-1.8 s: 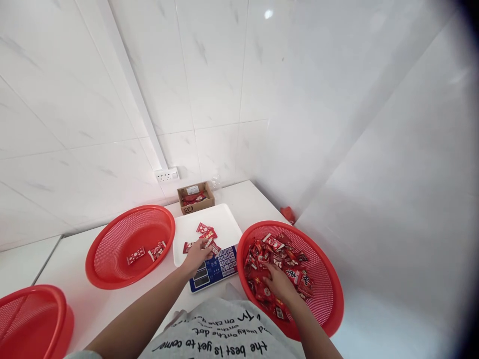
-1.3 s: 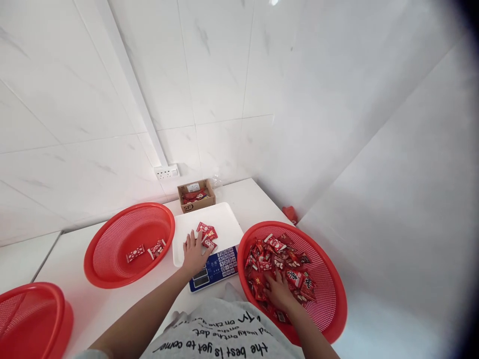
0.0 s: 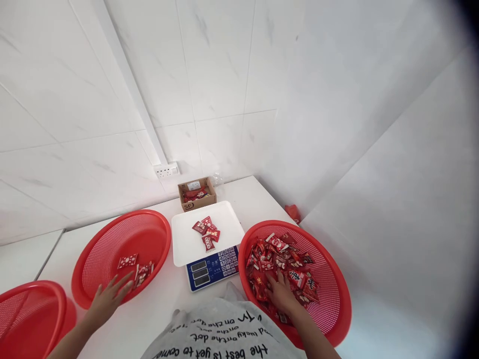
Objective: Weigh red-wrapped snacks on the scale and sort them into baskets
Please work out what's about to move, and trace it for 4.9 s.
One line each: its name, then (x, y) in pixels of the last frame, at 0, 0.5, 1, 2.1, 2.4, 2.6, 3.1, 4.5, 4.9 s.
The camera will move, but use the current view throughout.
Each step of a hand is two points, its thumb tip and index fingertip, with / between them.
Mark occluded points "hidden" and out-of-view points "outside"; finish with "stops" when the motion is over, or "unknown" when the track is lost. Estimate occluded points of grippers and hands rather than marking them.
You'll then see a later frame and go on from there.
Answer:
red plastic basket: (28, 323) (54, 282) (71, 256) (131, 234) stops
dark red white-edged snack packet: (208, 242) (208, 242) (208, 242) (208, 242) (208, 242) (209, 244) hidden (153, 244) (153, 244)
red white-patterned snack packet: (207, 222) (207, 222) (207, 222) (207, 222) (207, 222) (207, 222) (207, 222) (210, 228) (185, 229)
bright red snack packet: (213, 234) (213, 234) (213, 234) (213, 234) (213, 234) (213, 234) (213, 234) (212, 234) (196, 237)

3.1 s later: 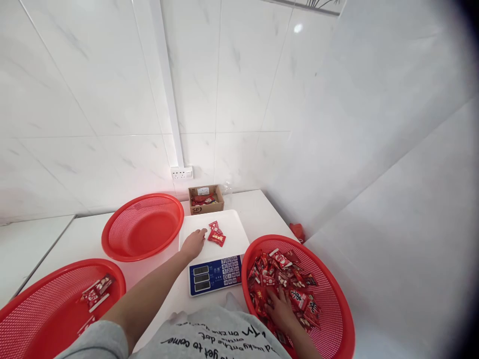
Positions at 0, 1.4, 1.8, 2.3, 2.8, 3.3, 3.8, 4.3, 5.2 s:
red basket full of snacks: (298, 300) (298, 300) (298, 300) (298, 300) (298, 300) (298, 300) (295, 286) (299, 276) (299, 276)
red white-patterned snack packet: (214, 227) (217, 233) (192, 230) (163, 227) (155, 222) stops
bright red snack packet: (217, 238) (219, 239) (204, 239) (161, 230) hidden hidden hidden hidden hidden
left hand: (202, 240)/(207, 233) (221, 243)/(220, 233) (206, 243)/(204, 238) (168, 226)/(161, 221) (187, 264)/(184, 247) (205, 297)/(208, 279) (216, 299)/(217, 282) (224, 301)/(224, 286) (220, 299)/(223, 293)
right hand: (268, 305)/(268, 290) (268, 305)/(268, 289) (268, 304)/(268, 289) (269, 304)/(268, 290) (271, 303)/(266, 287) (311, 325)/(317, 307) (322, 325)/(325, 321) (330, 302)/(337, 287) (286, 272)/(282, 266)

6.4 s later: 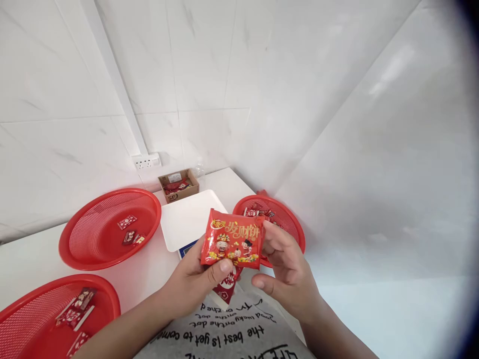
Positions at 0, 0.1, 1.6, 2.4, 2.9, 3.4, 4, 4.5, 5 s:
large red-orange cartoon snack packet: (233, 239) (230, 240) (218, 224) (208, 230) (215, 265) (206, 272) (204, 266) (214, 265) (242, 304)
red double-happiness snack packet: (226, 283) (221, 285) (213, 267) (242, 241) (238, 244) (224, 245) (214, 231) (224, 240) (224, 263)
left hand: (230, 257)/(239, 241) (225, 259)/(235, 238) (203, 230)/(216, 222) (206, 226)/(200, 227) (207, 241)/(221, 243) (206, 250)/(208, 260) (197, 236)/(189, 256) (213, 237)/(214, 253) (242, 277)/(243, 274)
right hand: (251, 280)/(264, 223) (247, 285)/(266, 215) (245, 265)/(237, 254) (241, 263)/(229, 261) (249, 256)/(243, 254) (238, 250)/(238, 254) (225, 271)/(226, 223) (239, 273)/(227, 248) (240, 253)/(231, 245)

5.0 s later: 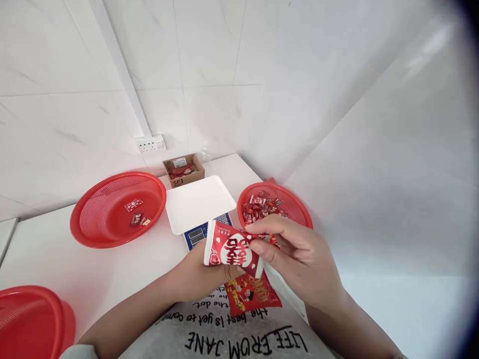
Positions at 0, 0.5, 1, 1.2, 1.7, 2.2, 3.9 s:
large red-orange cartoon snack packet: (251, 293) (239, 298) (219, 265) (214, 254) (219, 262) (189, 240) (178, 223)
red double-happiness snack packet: (234, 250) (238, 262) (233, 240) (232, 236) (222, 235) (222, 216) (199, 197)
left hand: (251, 266)/(252, 262) (224, 276)/(245, 278) (224, 241)/(233, 248) (231, 244)/(227, 245) (211, 230)/(209, 241) (190, 231)/(190, 230) (153, 218)/(173, 214)
right hand: (251, 240)/(241, 232) (258, 254)/(249, 242) (241, 249)/(234, 214) (229, 255)/(225, 209) (238, 231)/(238, 251) (226, 210)/(231, 220) (252, 238)/(254, 226)

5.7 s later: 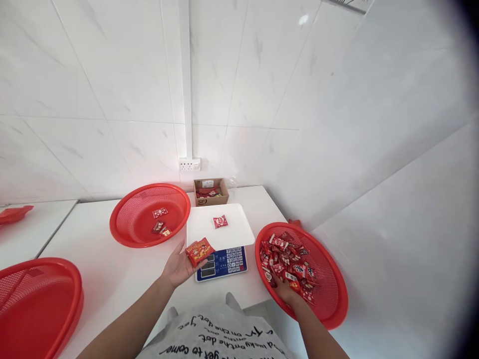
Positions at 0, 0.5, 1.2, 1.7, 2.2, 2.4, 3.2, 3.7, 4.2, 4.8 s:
large red-orange cartoon snack packet: (200, 251) (201, 227) stops
maroon snack packet with gold lettering: hidden hidden hidden (251, 284) (248, 270) (246, 268) (266, 286) (227, 263) (218, 236) (220, 237)
red snack packet with white circle: hidden hidden hidden (261, 276) (255, 289) (255, 288) (287, 303) (274, 291) (267, 285) (285, 277)
small orange candy packet: hidden hidden hidden (249, 267) (243, 272) (241, 275) (224, 290) (216, 269) (212, 260) (215, 260)
left hand: (188, 240)/(199, 240) (199, 257)/(205, 262) (215, 266)/(220, 268) (253, 271)/(255, 269) (245, 270)/(244, 268) (242, 269)/(240, 268) (233, 264)/(234, 285) (231, 257)/(225, 269) (223, 247)/(219, 253) (223, 240)/(221, 237)

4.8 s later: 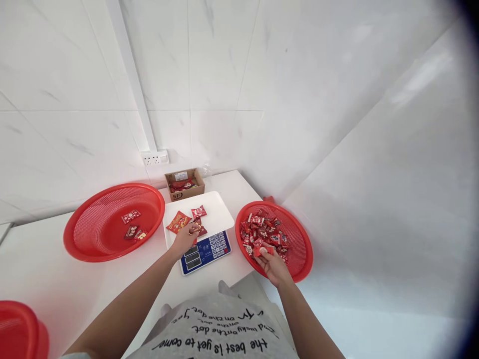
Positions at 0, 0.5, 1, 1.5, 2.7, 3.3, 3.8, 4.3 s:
red snack packet with white circle: (263, 249) (206, 215) stops
small orange candy packet: (197, 251) (200, 250) (235, 247) hidden hidden hidden hidden hidden
small red-orange candy packet: hidden hidden hidden hidden hidden (262, 255) (219, 217) (193, 214)
left hand: (202, 231)/(200, 228) (204, 243)/(205, 237) (209, 243)/(218, 230) (202, 232)/(206, 227) (269, 256)/(268, 251) (265, 253)/(264, 248) (221, 222)/(222, 217) (202, 223)/(192, 210)
right hand: (260, 249)/(263, 242) (217, 221)/(221, 217) (236, 240)/(236, 235) (256, 268)/(250, 258) (259, 268)/(253, 264) (261, 269)/(255, 263) (265, 267)/(255, 258) (267, 268)/(257, 258)

